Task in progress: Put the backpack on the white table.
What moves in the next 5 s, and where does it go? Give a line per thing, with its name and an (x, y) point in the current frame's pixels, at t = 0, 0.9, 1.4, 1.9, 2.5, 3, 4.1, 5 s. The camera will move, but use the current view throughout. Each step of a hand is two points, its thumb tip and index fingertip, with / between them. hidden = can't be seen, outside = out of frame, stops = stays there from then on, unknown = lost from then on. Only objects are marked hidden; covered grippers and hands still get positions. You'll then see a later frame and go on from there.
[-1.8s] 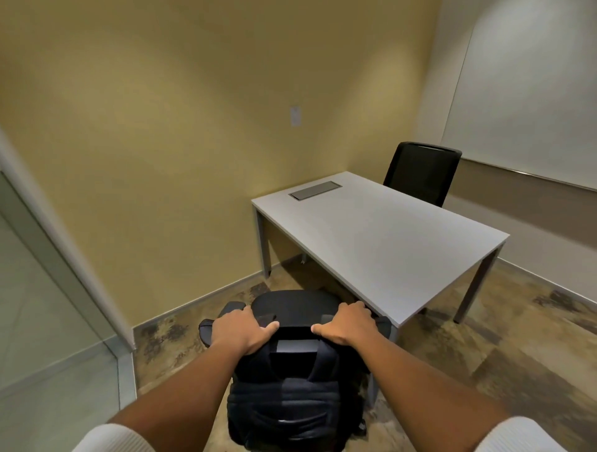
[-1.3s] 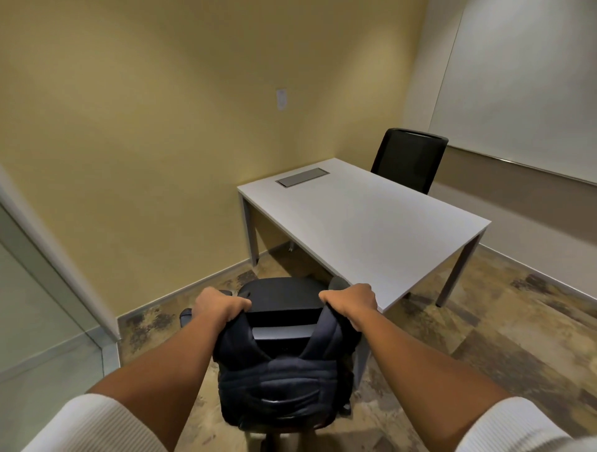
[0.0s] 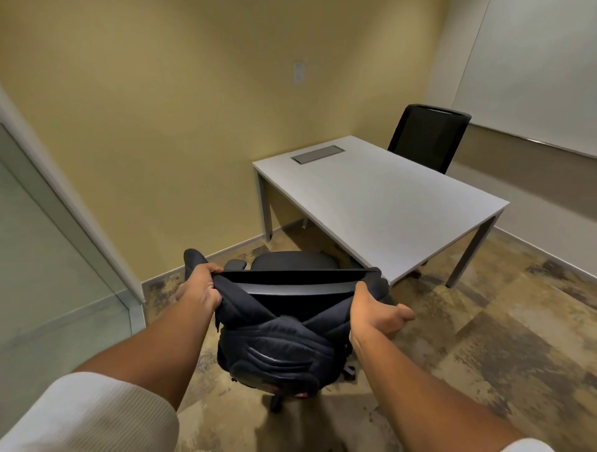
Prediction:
black backpack: (282, 352) (223, 443) (171, 414) (104, 357) (128, 261) (152, 209) (191, 121) (242, 92)
left hand: (226, 272)/(216, 272) (170, 312)/(178, 322) (98, 299)/(103, 315) (22, 234)/(22, 251) (38, 161)/(41, 175) (99, 128)/(101, 139) (213, 73)/(212, 80) (283, 57)/(278, 59)
right hand: (362, 281)/(393, 305) (261, 328)/(300, 322) (180, 295)/(190, 296) (147, 231)/(140, 237) (154, 151)/(153, 162) (185, 126)/(183, 134) (235, 82)/(231, 80) (268, 72)/(273, 75)

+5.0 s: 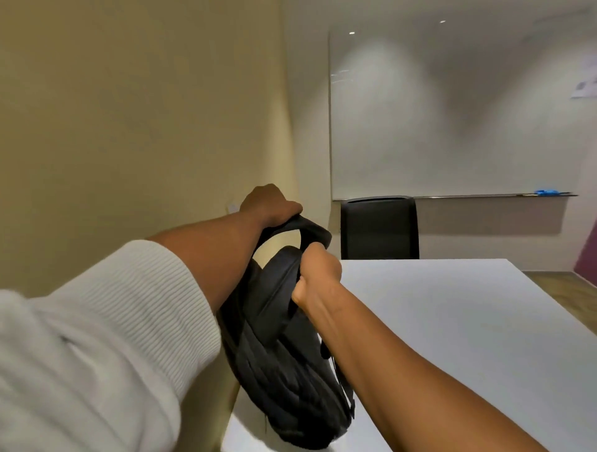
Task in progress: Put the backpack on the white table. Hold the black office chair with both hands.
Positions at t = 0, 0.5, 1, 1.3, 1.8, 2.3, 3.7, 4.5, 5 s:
black backpack: (285, 359) (269, 360) (272, 356) (271, 346) (274, 343) (274, 341) (263, 320) stops
left hand: (297, 210)/(280, 217) (300, 221)/(284, 224) (302, 237)/(291, 241) (294, 254)/(292, 247) (293, 275)/(290, 253) (308, 274)/(298, 254) outside/(533, 451) outside outside
right hand: (302, 258)/(302, 257) (272, 256)/(275, 257) (286, 276)/(293, 280) (288, 286)/(293, 295) (301, 288)/(307, 293) (329, 285)/(340, 279) outside outside outside

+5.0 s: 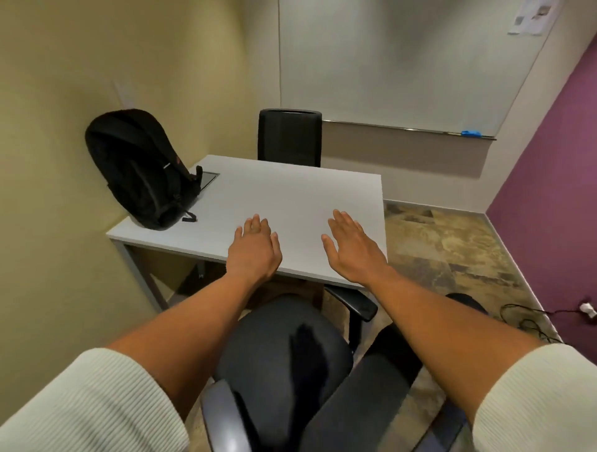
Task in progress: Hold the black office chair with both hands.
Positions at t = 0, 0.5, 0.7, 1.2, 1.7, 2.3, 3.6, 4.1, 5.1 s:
black office chair: (317, 382) (317, 382) (317, 382) (317, 382) (443, 415) (416, 398) (274, 328) (246, 299) (200, 267)
left hand: (273, 233)/(262, 219) (290, 262)/(270, 246) (298, 273)/(275, 257) (356, 342)/(324, 326) (402, 389)/(352, 376) (372, 374)/(328, 357) (236, 289)/(214, 275) (210, 261)/(194, 250) (179, 225)/(178, 214)
right hand: (325, 238)/(331, 217) (346, 265)/(342, 240) (352, 271)/(347, 245) (409, 312)/(386, 285) (445, 347)/(417, 317) (419, 347)/(387, 310) (281, 284)/(287, 263) (253, 259)/(267, 245) (229, 232)/(250, 225)

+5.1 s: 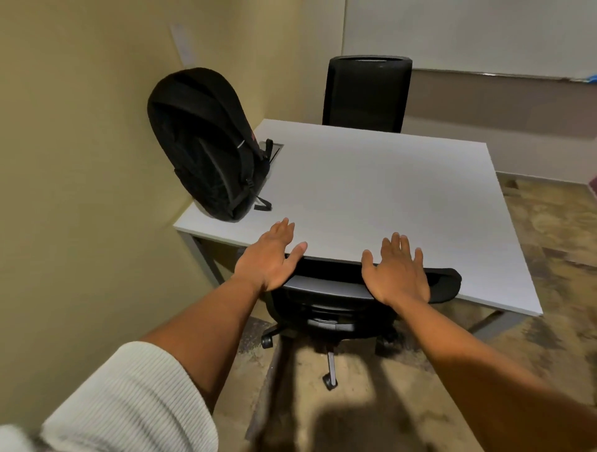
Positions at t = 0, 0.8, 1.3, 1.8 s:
black office chair: (331, 300) (308, 262) (307, 261) (299, 264)
left hand: (304, 242)/(293, 221) (283, 211)/(276, 191) stops
right hand: (369, 254)/(389, 239) (337, 225)/(358, 217) (335, 227)/(357, 219) (337, 224)/(360, 214)

